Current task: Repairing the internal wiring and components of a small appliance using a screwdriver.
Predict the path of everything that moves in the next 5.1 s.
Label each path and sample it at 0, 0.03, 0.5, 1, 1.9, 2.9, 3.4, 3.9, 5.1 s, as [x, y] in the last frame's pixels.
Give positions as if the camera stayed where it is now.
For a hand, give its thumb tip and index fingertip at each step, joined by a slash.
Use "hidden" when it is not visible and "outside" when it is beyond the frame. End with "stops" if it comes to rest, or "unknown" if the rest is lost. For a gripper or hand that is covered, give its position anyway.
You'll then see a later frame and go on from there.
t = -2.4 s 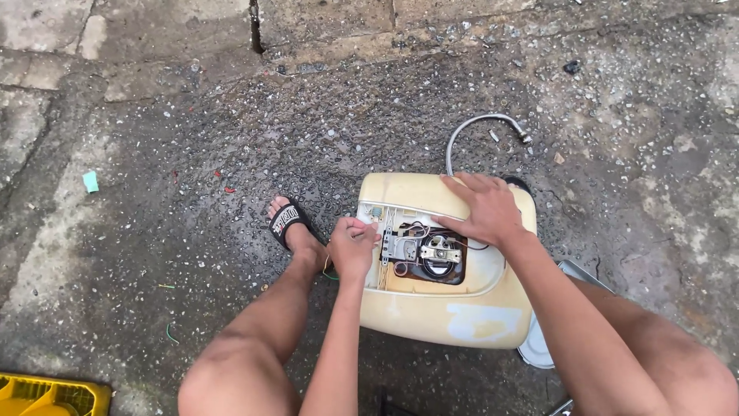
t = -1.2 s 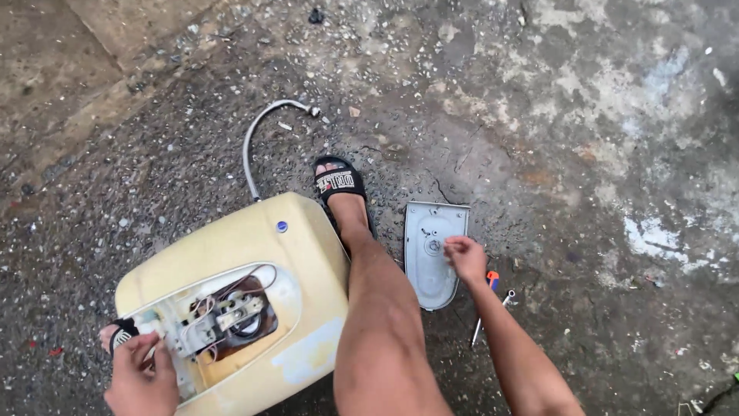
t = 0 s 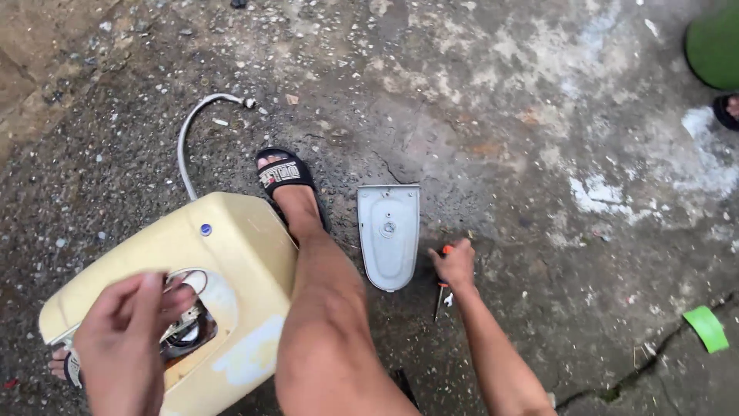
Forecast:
orange and blue screwdriver: [445, 272] [444, 271] [462, 277] outside outside outside outside outside hidden
left hand: [152, 283]/[158, 277] [139, 302]/[146, 297] [49, 401]/[61, 382] [95, 353]/[97, 348] [79, 369]/[70, 370] [93, 355]/[83, 360] [100, 350]/[88, 355] [101, 351]/[96, 353] [106, 346]/[102, 345]
right hand: [432, 252]/[455, 246] [434, 258]/[457, 252] [465, 277]/[478, 264] [100, 235]/[101, 207] outside outside outside outside outside

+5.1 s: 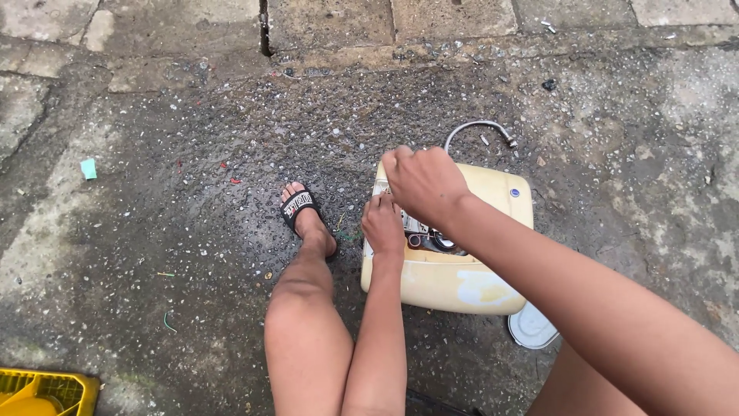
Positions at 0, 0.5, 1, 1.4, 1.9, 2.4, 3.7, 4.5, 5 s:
right hand: [397, 191]/[401, 158] [407, 186]/[414, 187] [397, 193]/[394, 182] [386, 175]/[404, 167] [388, 172]/[393, 170] [394, 173]/[382, 156] [397, 177]/[399, 168] [392, 168]/[410, 159] [399, 176]/[401, 167]

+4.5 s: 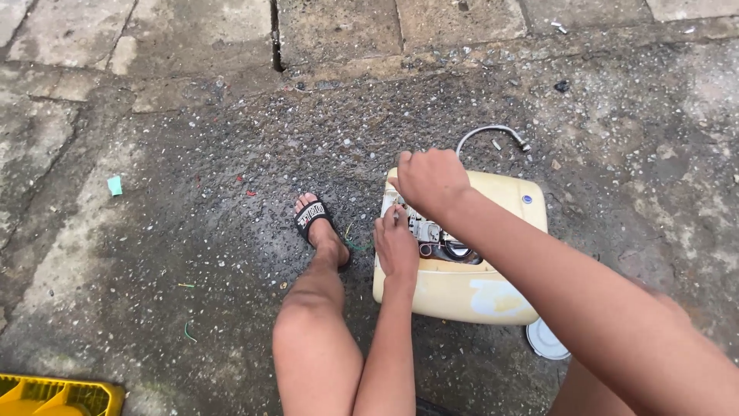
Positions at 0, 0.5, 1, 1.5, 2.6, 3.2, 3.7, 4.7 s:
left hand: [401, 226]/[402, 209] [402, 224]/[402, 209] [403, 225]/[403, 209] [399, 226]/[401, 211] [398, 227]/[399, 210] [399, 228]/[404, 215] [397, 227]/[399, 211] [377, 229]/[378, 210]
right hand: [400, 181]/[418, 170] [406, 189]/[409, 179] [398, 191]/[414, 168] [409, 181]/[425, 180] [405, 184]/[407, 181] [399, 201]/[401, 179] [404, 189]/[413, 189] [622, 261]/[623, 263]

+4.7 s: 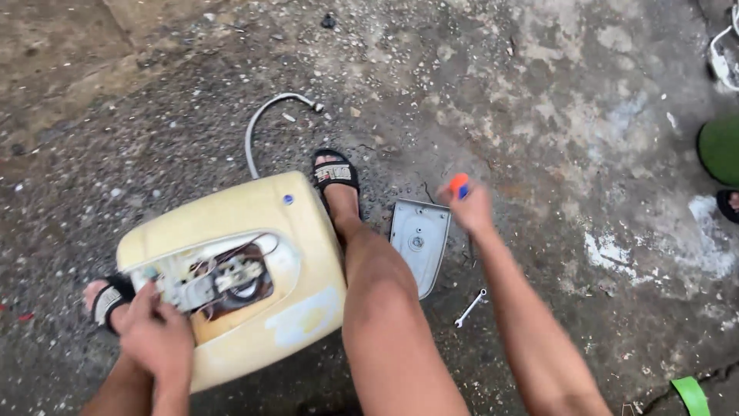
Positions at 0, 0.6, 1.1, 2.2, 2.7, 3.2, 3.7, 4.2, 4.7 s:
orange and blue screwdriver: [463, 202] [426, 220] [422, 204] [160, 235] [136, 232] [119, 253] [127, 234] [19, 324] [38, 327]
small metal screw: hidden hidden hidden hidden [28, 292] [10, 305] [18, 308] hidden hidden
right hand: [444, 193]/[447, 194] [419, 218]/[427, 220] [403, 198]/[404, 196] [118, 198]/[158, 190] [131, 204]/[157, 198] [111, 230]/[137, 213] [124, 212]/[142, 206] [23, 338]/outside [35, 337]/[16, 313]

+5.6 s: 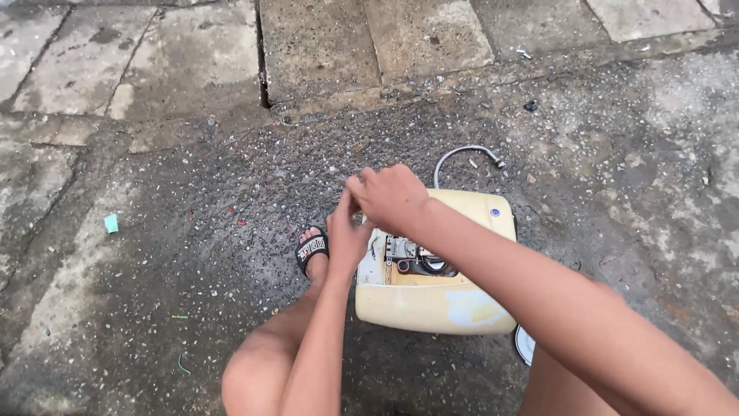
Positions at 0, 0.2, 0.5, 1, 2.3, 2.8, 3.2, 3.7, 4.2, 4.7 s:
right hand: [361, 212]/[372, 190] [373, 195]/[381, 195] [367, 198]/[377, 194] [366, 209]/[376, 192] [369, 204]/[380, 197] [365, 195]/[369, 193] [363, 198]/[372, 201] [371, 206]/[384, 196] [374, 202]/[380, 200] [370, 200]/[382, 199]

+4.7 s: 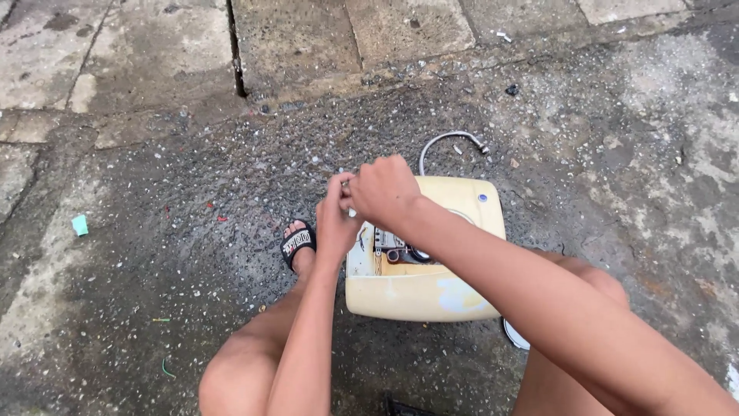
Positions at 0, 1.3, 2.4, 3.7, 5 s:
orange and blue screwdriver: hidden hidden hidden [353, 197] [535, 380]
left hand: [366, 209]/[357, 177] [369, 210]/[355, 182] [357, 213]/[356, 203] [361, 241]/[361, 244] [395, 264]/[391, 260]
right hand: [357, 187]/[369, 187] [353, 182]/[370, 187] [348, 195]/[353, 191] [362, 199]/[373, 197] [523, 368]/[519, 369]

